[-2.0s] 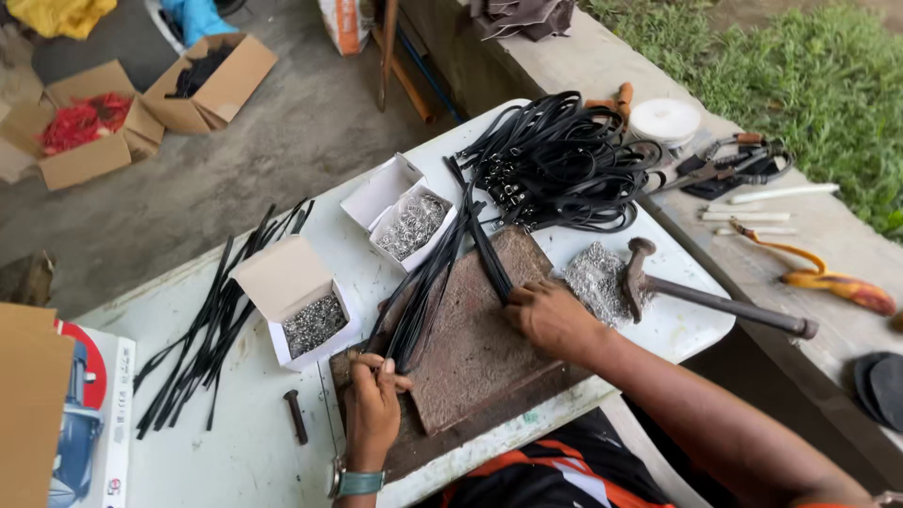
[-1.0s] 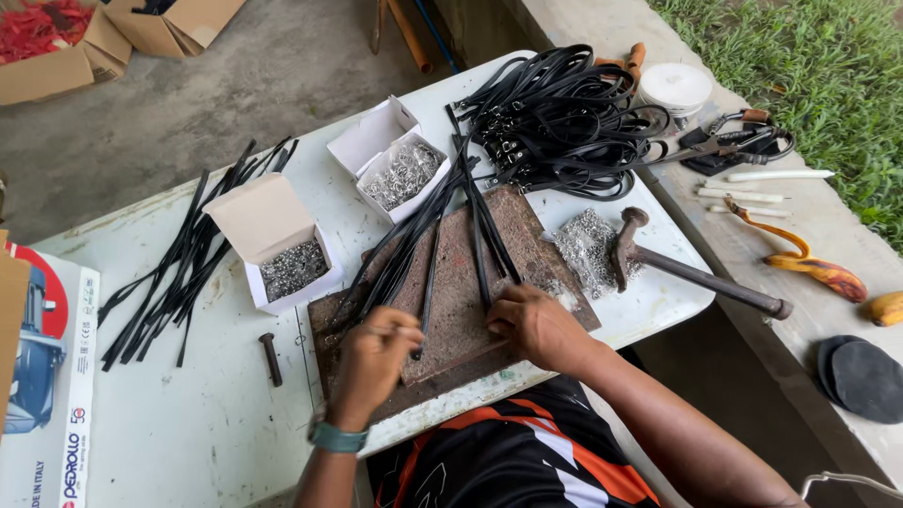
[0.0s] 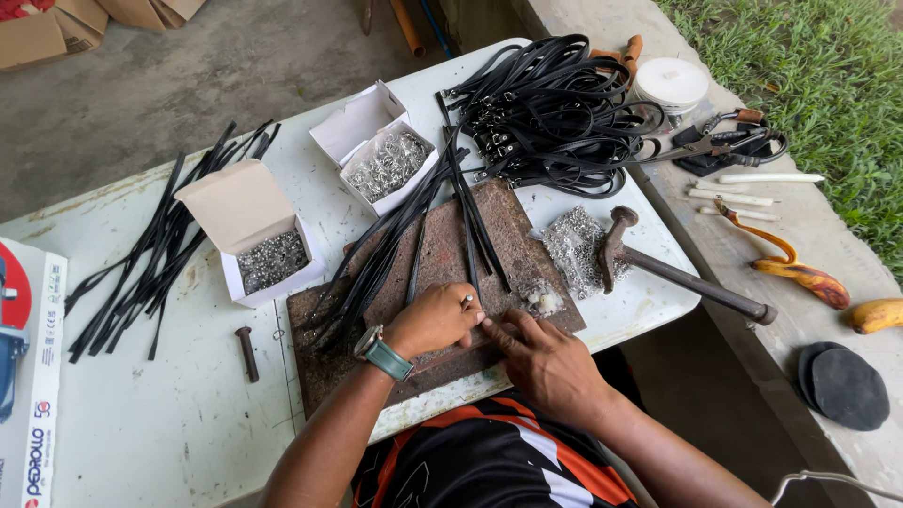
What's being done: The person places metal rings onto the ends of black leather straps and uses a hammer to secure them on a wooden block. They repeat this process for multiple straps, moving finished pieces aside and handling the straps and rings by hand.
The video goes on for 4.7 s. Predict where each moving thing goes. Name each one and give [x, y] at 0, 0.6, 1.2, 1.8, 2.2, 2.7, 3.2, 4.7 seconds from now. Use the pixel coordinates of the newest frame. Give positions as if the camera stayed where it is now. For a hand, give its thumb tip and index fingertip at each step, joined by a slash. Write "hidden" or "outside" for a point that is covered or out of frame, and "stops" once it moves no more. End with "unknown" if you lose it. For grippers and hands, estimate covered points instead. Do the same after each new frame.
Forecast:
metal hammer: [670, 274] [670, 274] [670, 274] [670, 274] [670, 274] [670, 274] [728, 218] [679, 238]
small metal punch: [467, 302] [439, 283] [457, 284] [461, 288] [462, 288] [472, 292] [475, 301] [338, 305]
black leather strap: [468, 251] [469, 249] [468, 248] [466, 250] [470, 251] [466, 249] [467, 247] [391, 263]
left hand: [483, 311]/[474, 318] [452, 291]/[449, 290] [475, 297]/[466, 295] [480, 301]/[464, 298] [480, 301]/[467, 296] [488, 302]/[471, 300] [491, 313]/[477, 314] [362, 309]/[358, 310]
right hand: [507, 365]/[487, 316] [504, 365]/[486, 319] [504, 367]/[481, 317] [503, 369]/[484, 317] [502, 366]/[485, 317] [635, 278]/[645, 241] [697, 232]/[713, 237] [686, 263]/[697, 241]

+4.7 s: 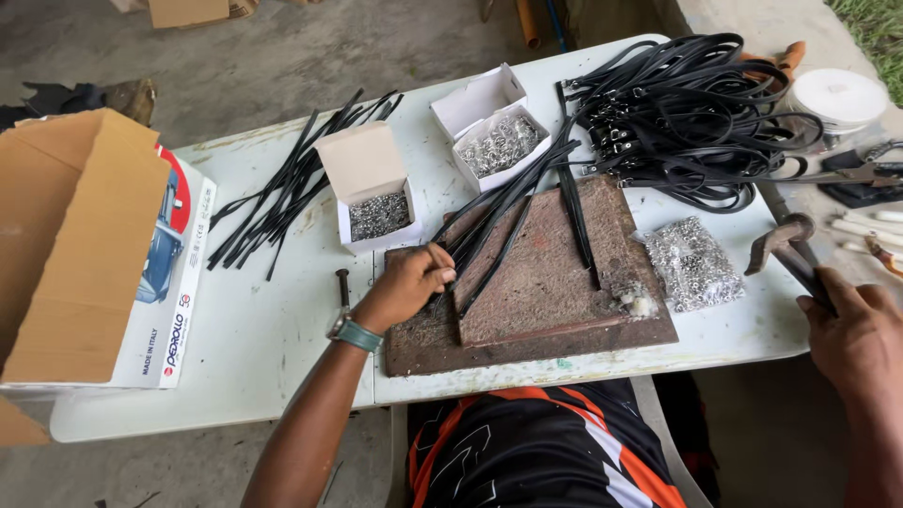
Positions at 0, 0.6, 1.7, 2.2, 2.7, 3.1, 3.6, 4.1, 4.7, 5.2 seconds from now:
metal hammer: [801, 271] [771, 287] [777, 297] stops
small metal punch: [430, 261] [464, 243] [540, 265] [511, 276] [560, 289] [558, 307] [552, 280] [517, 262] [538, 268] [540, 268]
black leather strap: [574, 219] [574, 219] [574, 219] [571, 221] [544, 219] [563, 220] [551, 215] [547, 222] stops
left hand: [452, 270]/[447, 270] [471, 254]/[471, 259] [560, 286]/[556, 296] [546, 287]/[551, 294] [551, 294]/[558, 285] [564, 318]/[560, 307] [566, 291]/[558, 302] [530, 260]/[524, 264] [557, 276]/[545, 269] [557, 275]/[544, 269]
right hand: [802, 299]/[823, 278] [772, 318]/[789, 291] [589, 356]/[586, 338] [567, 305]/[566, 286] [569, 317]/[563, 303] [578, 323]/[571, 307] [575, 349]/[574, 311] [561, 343]/[566, 296] stops

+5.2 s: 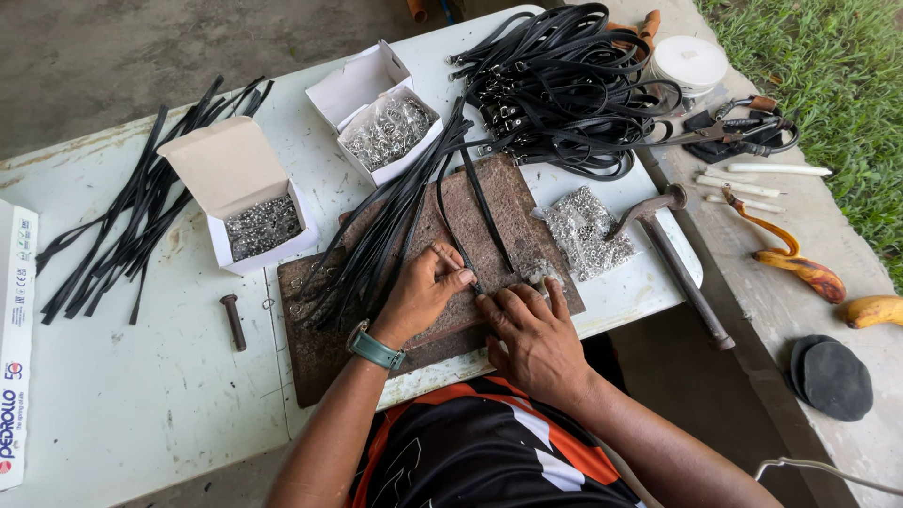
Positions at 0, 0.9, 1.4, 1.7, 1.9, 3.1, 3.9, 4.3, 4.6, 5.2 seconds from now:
metal hammer: [670, 258] [670, 258] [670, 258] [661, 252] [668, 247] [586, 230] [648, 255] [665, 266] stops
small metal punch: [454, 267] [469, 274] [462, 269] [468, 272] [474, 269] [465, 290] [333, 292] [315, 281] [376, 260] [441, 261]
black leather strap: [446, 223] [446, 219] [445, 216] [441, 216] [448, 213] [437, 230] [391, 254] hidden hidden hidden
black leather strap: [487, 214] [487, 214] [487, 214] [487, 214] [487, 214] [487, 214] [487, 214] [487, 214] [487, 214] [466, 208]
left hand: [472, 272]/[459, 266] [483, 278]/[473, 280] [481, 272]/[470, 274] [487, 278]/[471, 280] [491, 279]/[473, 278] [479, 286]/[463, 294] [355, 297]/[351, 293] [335, 284]/[324, 292] [393, 246]/[392, 234] [465, 277]/[467, 291]
right hand: [489, 340]/[482, 294] [633, 274]/[647, 241] [495, 338]/[486, 297] [641, 257]/[658, 230] [664, 255]/[675, 239] [600, 260]/[598, 224] [647, 274]/[651, 241] [610, 300]/[632, 282] [565, 447]/[563, 443] [520, 368]/[518, 357]

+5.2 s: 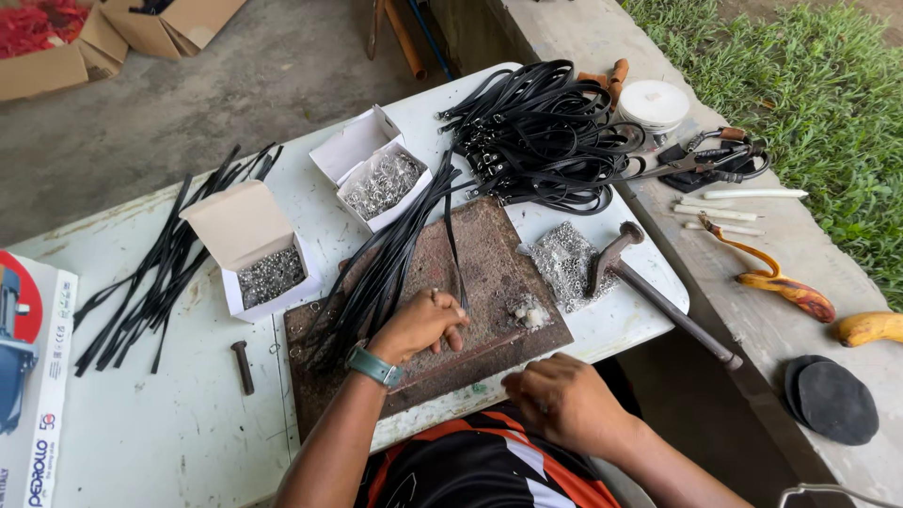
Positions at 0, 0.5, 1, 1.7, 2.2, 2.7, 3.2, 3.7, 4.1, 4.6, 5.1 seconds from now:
metal hammer: [656, 298] [656, 298] [656, 298] [656, 298] [656, 298] [656, 298] [656, 298] [636, 287] [638, 283] [682, 238] [527, 246]
small metal punch: [436, 298] [433, 318] [462, 326] [455, 301] [443, 286] [427, 283] [447, 293] [460, 300] [461, 297] [464, 298] [470, 308]
black leather strap: [453, 247] [447, 254] [435, 257] [429, 245] [424, 251] [425, 253] [424, 250] [424, 257] stops
left hand: [460, 311]/[463, 325] [464, 333]/[463, 349] [473, 326]/[466, 334] [468, 314]/[463, 325] [464, 303]/[454, 315] [439, 294]/[434, 286] [461, 297]/[455, 294] [471, 307]/[465, 303] [473, 306]/[465, 306] [473, 308]/[467, 308] [478, 317]/[469, 317]
right hand: [513, 398]/[510, 387] [472, 340]/[468, 328] [488, 338]/[484, 325] [477, 372]/[475, 318] [480, 374]/[472, 320] [488, 369]/[474, 317] [489, 364]/[472, 315] [624, 294]/[635, 267] [620, 285]/[630, 253] [660, 251]/[679, 244] [552, 251]/[540, 237]

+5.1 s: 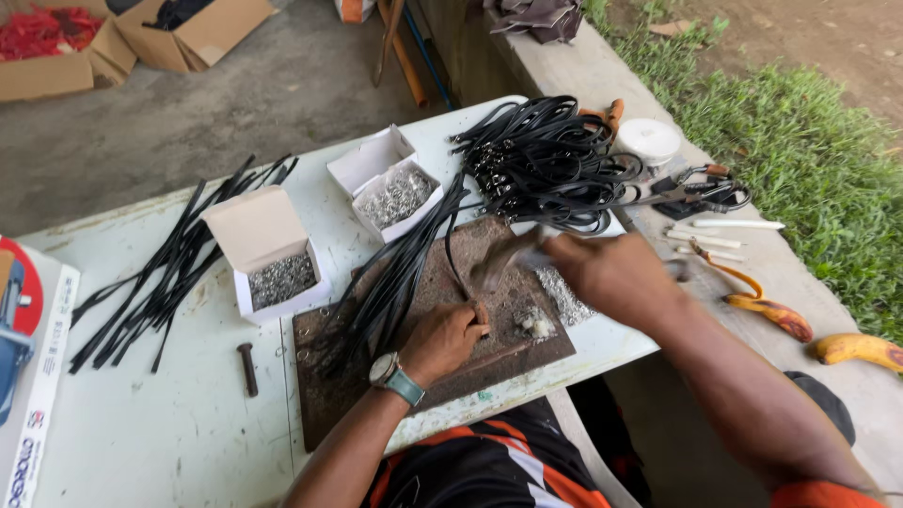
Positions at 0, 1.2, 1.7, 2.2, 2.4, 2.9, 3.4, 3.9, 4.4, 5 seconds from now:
metal hammer: [543, 255] [642, 297] [649, 310] stops
small metal punch: [480, 316] [370, 348] [303, 335] [172, 401] [180, 416] [196, 426] [258, 393] [263, 386] [263, 384] [277, 375]
bundle of black leather straps: [397, 275] [397, 275] [397, 275] [397, 275] [383, 286] [400, 290] [418, 296] [399, 199] [553, 201] [407, 245]
black leather strap: [451, 261] [408, 297] hidden hidden hidden hidden hidden hidden hidden hidden
left hand: [488, 325]/[478, 325] [389, 346]/[382, 342] [321, 322]/[320, 324] [202, 391]/[204, 378] [208, 406]/[210, 395] [221, 418]/[225, 408] [277, 389]/[283, 382] [283, 386]/[291, 379] [284, 381]/[290, 376] [284, 368]/[293, 362]
right hand: [566, 262]/[555, 248] [637, 311]/[633, 280] [618, 315]/[633, 267] [428, 345]/[357, 273] [402, 340]/[322, 272] [393, 350]/[361, 311] [406, 325]/[389, 314] [409, 229]/[419, 211] outside/[543, 17] [497, 250]/[499, 238]

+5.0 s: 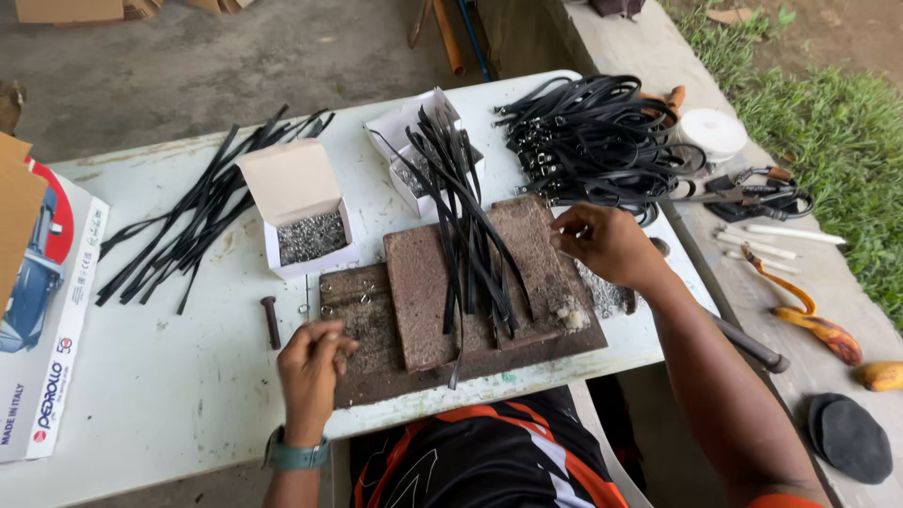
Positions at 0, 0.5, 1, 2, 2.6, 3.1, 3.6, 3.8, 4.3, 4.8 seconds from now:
metal hammer: [720, 327] [720, 327] [720, 327] [720, 327] [704, 298] [799, 256] [523, 273] [590, 249] [705, 273] [710, 277]
small metal punch: [325, 339] [467, 271] [406, 273] [420, 326] [459, 308] [462, 307] [471, 321] [463, 316] [456, 284] [487, 299]
bundle of black leather straps: [466, 226] [480, 219] [521, 228] [514, 216] stops
left hand: [332, 333]/[341, 329] [471, 274]/[460, 290] [411, 243]/[419, 241] [430, 325]/[429, 327] [470, 313]/[463, 312] [472, 317]/[464, 317] [479, 328]/[471, 328] [469, 334]/[465, 332] [471, 290]/[458, 296] [500, 302]/[489, 302]
right hand: [559, 242]/[561, 230] [497, 289]/[499, 242] [553, 288]/[560, 264] [571, 316]/[577, 280] [697, 312]/[714, 302] [760, 267]/[770, 275] [558, 290]/[558, 280] [594, 279]/[602, 248] [681, 293]/[699, 275] [679, 293]/[694, 272]

